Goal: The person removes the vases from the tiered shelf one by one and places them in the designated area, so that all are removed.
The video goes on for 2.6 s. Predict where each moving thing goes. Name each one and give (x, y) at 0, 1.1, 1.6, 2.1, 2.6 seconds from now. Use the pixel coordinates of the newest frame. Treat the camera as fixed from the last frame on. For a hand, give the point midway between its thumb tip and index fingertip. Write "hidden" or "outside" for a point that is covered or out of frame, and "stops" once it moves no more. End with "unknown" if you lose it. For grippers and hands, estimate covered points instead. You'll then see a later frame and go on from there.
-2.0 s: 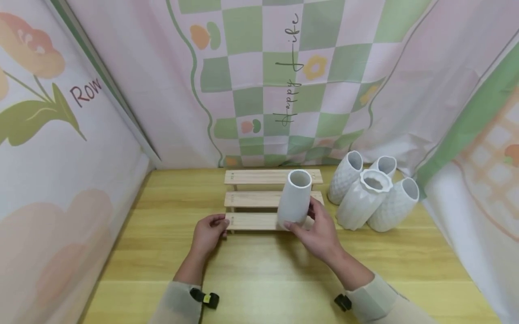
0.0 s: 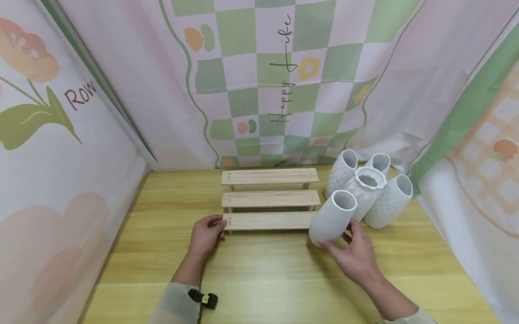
smooth white tapered vase: (332, 219) (366, 225) (375, 224) (381, 221) (382, 220)
right hand: (340, 228) (372, 234) (381, 234) (387, 231) (388, 230)

